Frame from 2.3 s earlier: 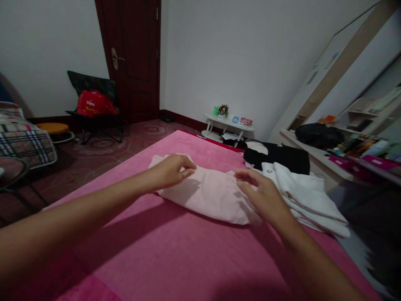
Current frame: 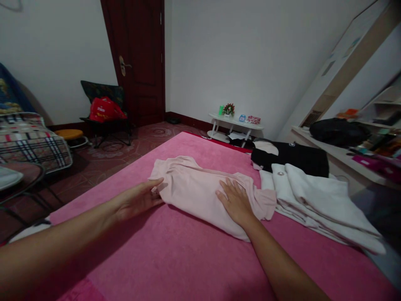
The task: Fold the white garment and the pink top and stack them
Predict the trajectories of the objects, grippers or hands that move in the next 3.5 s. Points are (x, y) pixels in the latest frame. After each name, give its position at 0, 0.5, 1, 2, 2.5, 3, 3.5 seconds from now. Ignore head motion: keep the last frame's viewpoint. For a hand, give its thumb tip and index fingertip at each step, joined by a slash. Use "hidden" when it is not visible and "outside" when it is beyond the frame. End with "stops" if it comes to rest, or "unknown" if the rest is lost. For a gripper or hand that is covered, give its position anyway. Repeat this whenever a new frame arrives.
pale pink top: (207, 195) (211, 193) (230, 194) (235, 195) (240, 209) (237, 201) (236, 202)
left hand: (166, 181)/(171, 180) (183, 174)/(185, 167) (231, 217)/(249, 210) (243, 240)/(250, 220) (236, 201)/(240, 201) (250, 245)/(241, 197) (248, 257)/(246, 206)

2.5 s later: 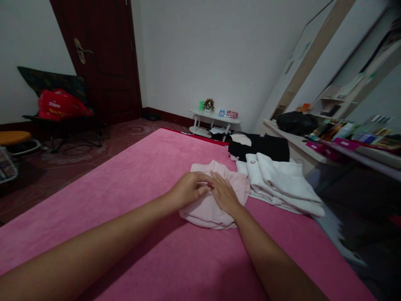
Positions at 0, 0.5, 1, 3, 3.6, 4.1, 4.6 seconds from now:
pale pink top: (214, 199) (213, 192) (212, 193) hidden (270, 175) (279, 174) (280, 174)
left hand: (211, 192)/(215, 191) (224, 230)/(217, 188) (222, 242)/(222, 195) (183, 171)/(188, 168) (187, 175)/(191, 170) (198, 180)/(198, 172) (206, 169)/(209, 168)
right hand: (210, 186)/(206, 176) (226, 180)/(224, 173) (214, 177)/(212, 168) unknown

